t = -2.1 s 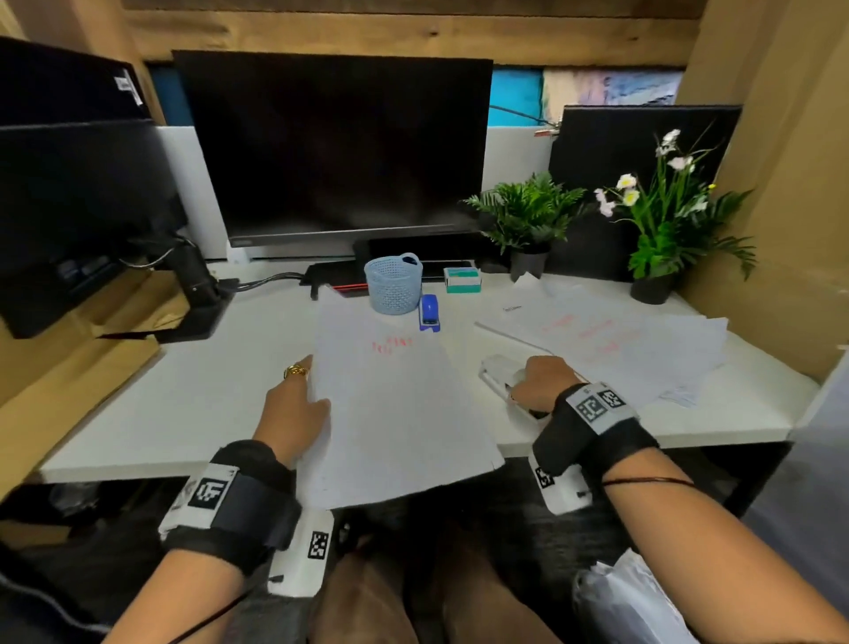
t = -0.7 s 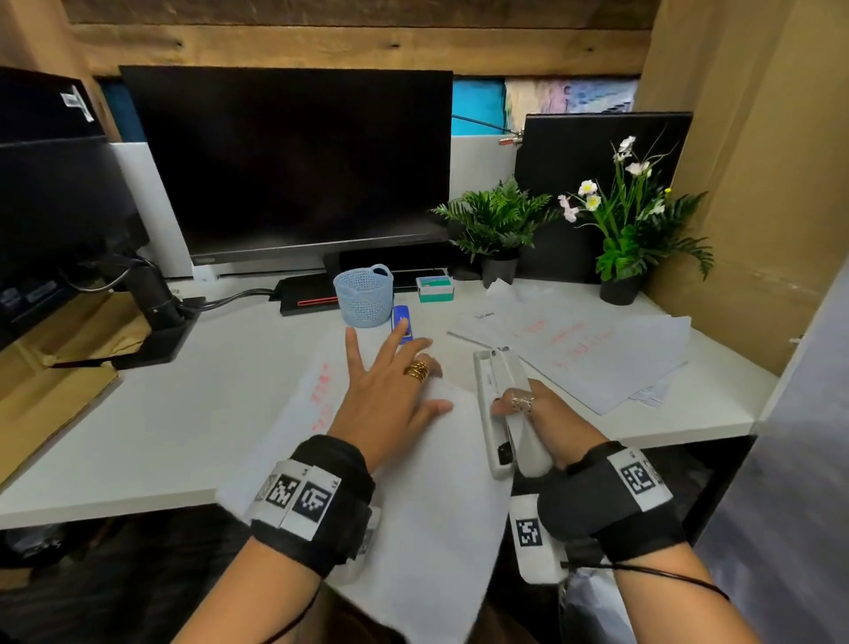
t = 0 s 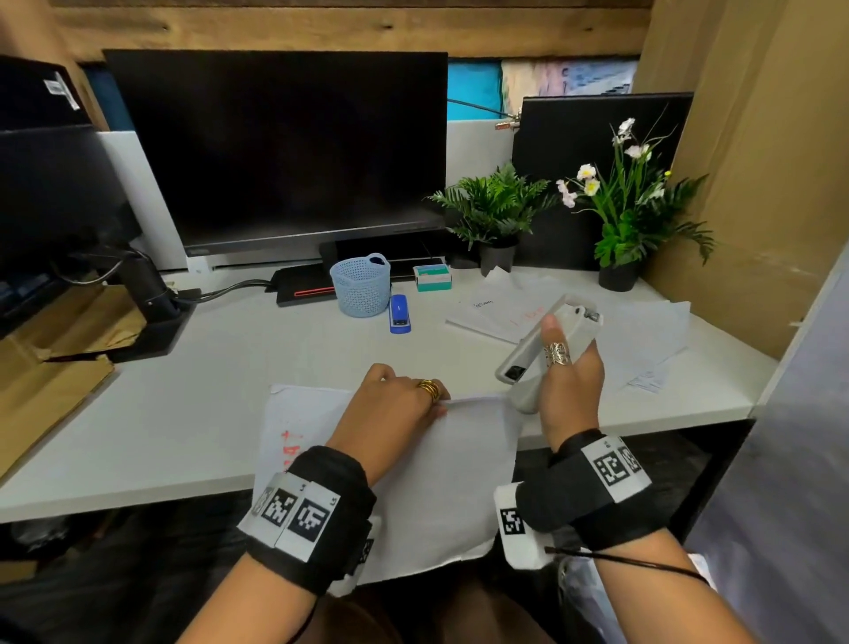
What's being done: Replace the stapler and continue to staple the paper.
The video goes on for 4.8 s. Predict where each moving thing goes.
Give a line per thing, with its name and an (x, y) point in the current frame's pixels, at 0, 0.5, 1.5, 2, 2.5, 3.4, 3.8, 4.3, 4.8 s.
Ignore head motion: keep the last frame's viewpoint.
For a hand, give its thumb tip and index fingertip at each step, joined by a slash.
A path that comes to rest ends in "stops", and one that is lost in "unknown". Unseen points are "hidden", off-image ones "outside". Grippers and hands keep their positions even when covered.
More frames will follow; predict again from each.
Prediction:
white-grey stapler: (544, 353) (535, 358) (523, 358) (504, 364) (478, 369) (489, 378) stops
paper sheets with small red writing: (405, 475) (400, 482) (419, 483) (419, 496) (408, 499) (403, 475) (427, 470) (455, 468) (603, 505)
left hand: (449, 397)/(449, 390) (440, 402)/(441, 401) (450, 405)/(468, 386) (454, 406)/(463, 398) (441, 412)/(459, 401) (406, 401)/(425, 387) (435, 410)/(442, 409) (458, 413)/(457, 410) (571, 450)/(560, 434)
right hand: (548, 315)/(547, 313) (533, 318)/(532, 321) (511, 321)/(511, 342) (492, 321)/(496, 347) (465, 318)/(459, 340) (469, 415)/(457, 384) (516, 423)/(491, 409) (543, 424)/(522, 421) (664, 477)/(606, 456)

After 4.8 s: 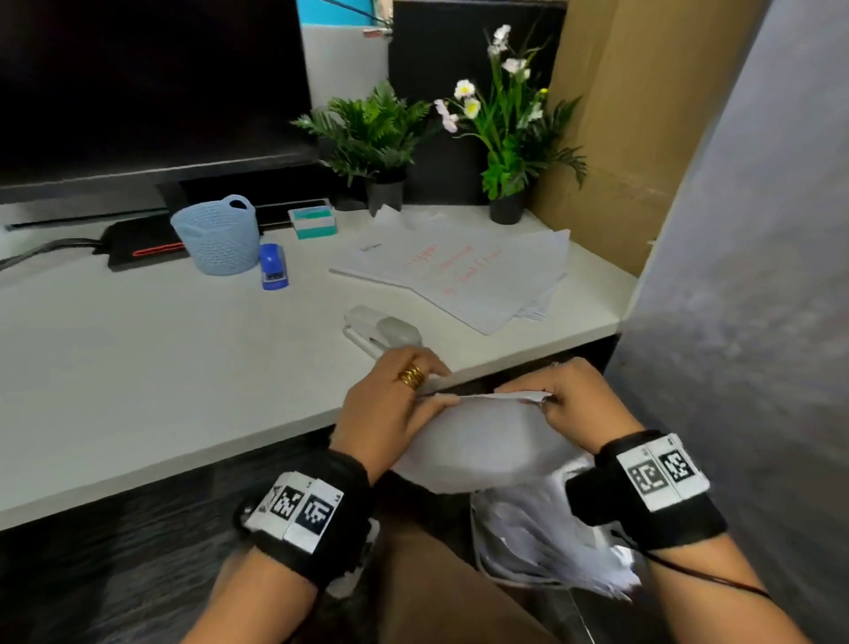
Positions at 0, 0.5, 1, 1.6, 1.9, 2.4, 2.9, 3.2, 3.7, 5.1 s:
white-grey stapler: (382, 333) (382, 333) (382, 333) (382, 333) (382, 333) (382, 333) (382, 333) (382, 333) (382, 333) (347, 283)
paper sheets with small red writing: (484, 442) (591, 428) (604, 425) (548, 501) (541, 496) (559, 513) (559, 513) hidden hidden hidden
printed paper sheets with red handwritten list: (471, 272) (471, 272) (471, 272) (471, 272) (471, 272) (471, 272) (464, 276) (445, 256) (339, 275) (216, 373)
left hand: (455, 391)/(446, 376) (489, 386)/(478, 343) (491, 390)/(481, 341) (491, 392)/(483, 339) (489, 392)/(480, 341) (481, 367)/(473, 339) (448, 352)/(455, 332) (469, 346)/(454, 273) (304, 254)/(306, 258) (289, 324)/(283, 299)
right hand: (545, 400)/(493, 390) (671, 413)/(623, 380) (692, 413)/(638, 380) (591, 487)/(572, 474) (547, 515)/(552, 519) (511, 310)/(499, 285) (518, 345)/(492, 332) (568, 281)/(543, 245) (405, 265)/(383, 237) (331, 318)/(325, 279)

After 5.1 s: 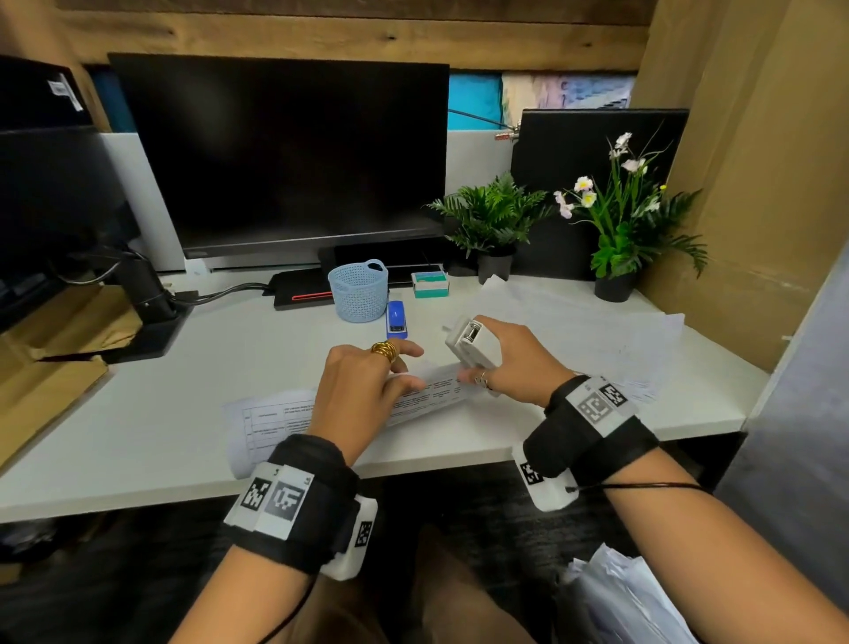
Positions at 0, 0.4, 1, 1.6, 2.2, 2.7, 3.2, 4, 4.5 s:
white-grey stapler: (475, 345) (522, 307) (462, 331) (463, 332) (511, 312) (513, 394) (551, 380) stops
printed paper sheets with red handwritten list: (371, 405) (402, 388) (407, 397) (416, 397) (411, 393) (394, 371) (396, 359) (418, 355) (487, 327)
left hand: (424, 374)/(421, 352) (417, 375)/(407, 366) (444, 382)/(429, 368) (433, 390)/(419, 371) (389, 380)/(395, 361) (346, 409)/(362, 399) (362, 371)/(372, 372) (369, 352)/(384, 357) (367, 274)/(400, 258)
right hand: (456, 373)/(455, 339) (506, 280)/(510, 274) (446, 288)/(443, 303) (452, 287)/(439, 302) (514, 279)/(531, 281) (497, 368)/(529, 382) (442, 368)/(432, 371) (470, 350)/(458, 349) (582, 315)/(619, 270)

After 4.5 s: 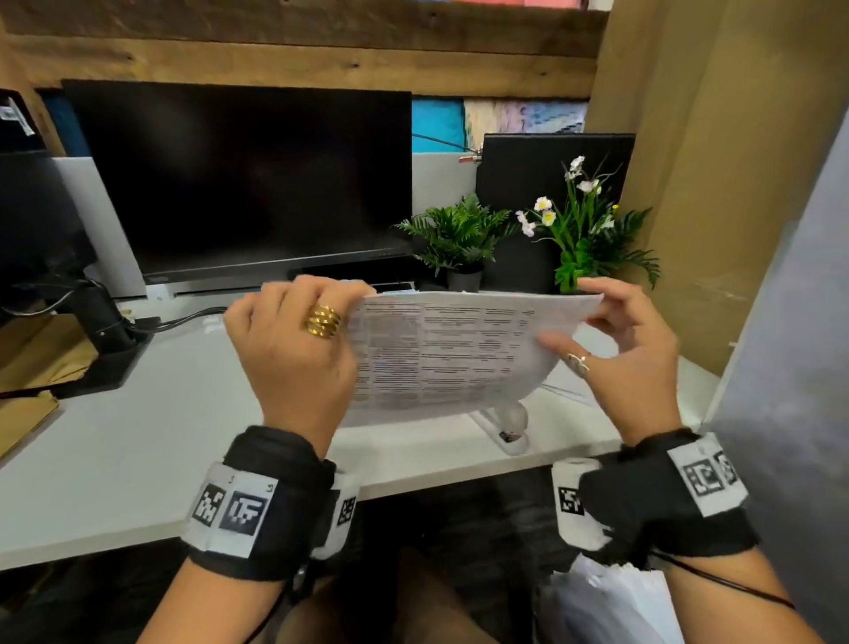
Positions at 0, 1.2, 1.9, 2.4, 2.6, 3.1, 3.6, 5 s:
printed paper sheets with red handwritten list: (444, 352) (671, 549) (636, 583) (608, 610) (612, 609) (609, 637) (594, 597) hidden
left hand: (328, 301)/(360, 285) (551, 438)/(546, 379) (553, 438)/(547, 381) (553, 439)/(548, 383) (557, 440)/(547, 383) (554, 438)/(545, 383) (557, 439)/(547, 380) (542, 431)/(540, 379)
right hand: (540, 334)/(571, 290) (741, 530)/(694, 515) (679, 564)/(675, 571) (608, 614)/(622, 605) (575, 643)/(601, 582) (567, 628)/(584, 611) (607, 478)/(611, 503) (589, 374)/(592, 367)

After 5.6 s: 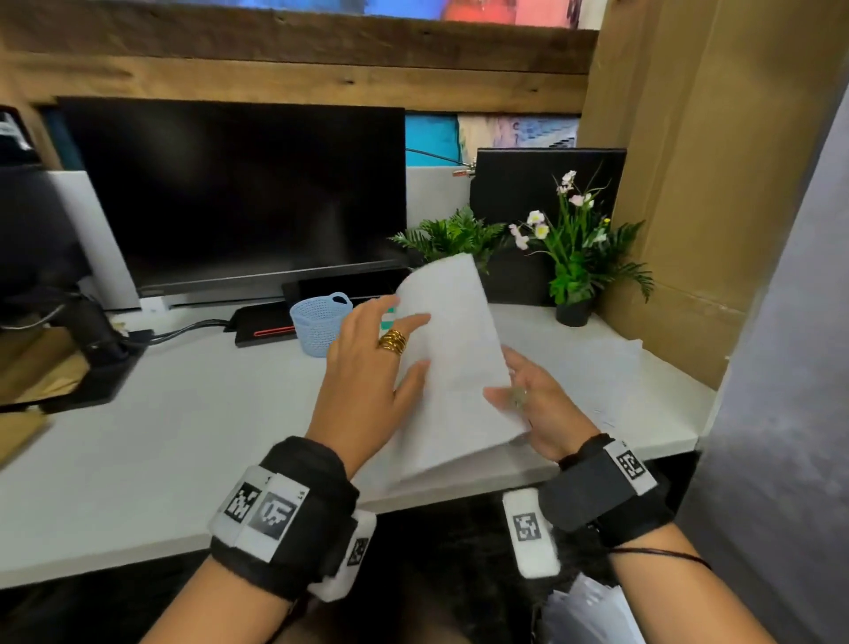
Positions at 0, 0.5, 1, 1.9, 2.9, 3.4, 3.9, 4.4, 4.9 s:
white-grey stapler: hidden hidden hidden (487, 397) (499, 383) (497, 388) (485, 418) (480, 416) (473, 412)
blank white paper sheets: (448, 365) (411, 466) (405, 493) (432, 519) (434, 558) (425, 547) (436, 552) (422, 512) (447, 494)
left hand: (428, 357)/(425, 313) (428, 399)/(377, 330) (400, 381)/(359, 320) (425, 401)/(414, 392) (466, 417)/(431, 446) (460, 424)/(429, 449) (429, 425)/(429, 415) (394, 407)/(410, 401) (415, 418)/(427, 417)
right hand: (470, 399)/(469, 349) (487, 443)/(460, 399) (466, 406)/(468, 384) (486, 394)/(507, 365) (483, 340)/(479, 351) (503, 343)/(492, 354) (465, 380)/(489, 384) (423, 427)/(426, 403) (467, 425)/(458, 430)

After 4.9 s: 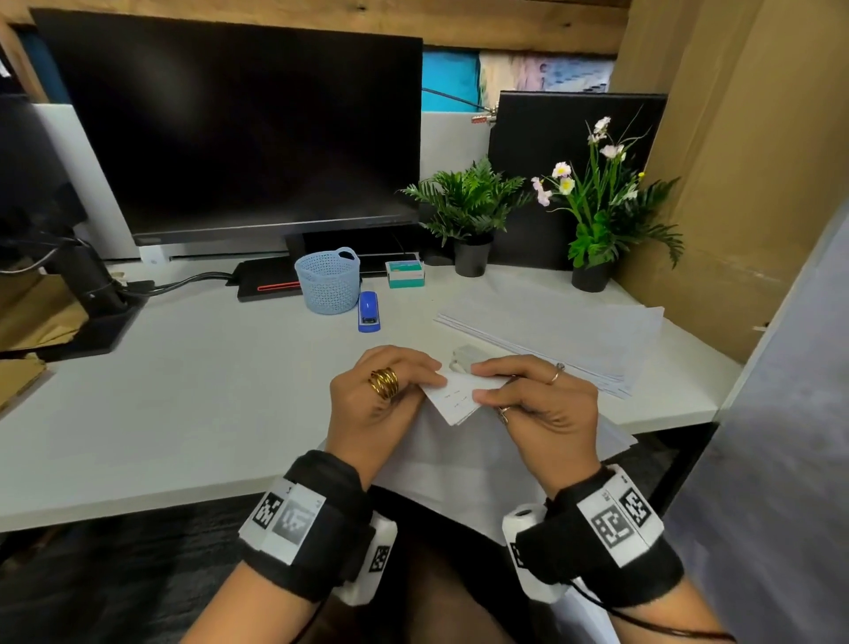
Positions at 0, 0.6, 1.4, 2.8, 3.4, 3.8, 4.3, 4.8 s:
white-grey stapler: (468, 360) (468, 360) (468, 360) (468, 360) (468, 360) (468, 360) (470, 360) (509, 339)
blank white paper sheets: (462, 458) (548, 516) (634, 548) (595, 578) stops
blank white paper sheets: (557, 329) (557, 329) (557, 329) (558, 324) (532, 279) (416, 279) (318, 298) (328, 289)
left hand: (428, 378)/(440, 378) (542, 441)/(545, 426) (583, 470)/(573, 421) (580, 463)/(575, 419) (546, 329)/(543, 325) (436, 338)/(430, 294) (316, 358)/(301, 320) (337, 356)/(318, 323)
right hand: (483, 387)/(473, 392) (591, 449)/(559, 413) (731, 552)/(678, 525) (595, 370)/(594, 364) (585, 311)/(584, 318) (504, 353)/(513, 323) (474, 388)/(482, 367) (487, 323)/(487, 322)

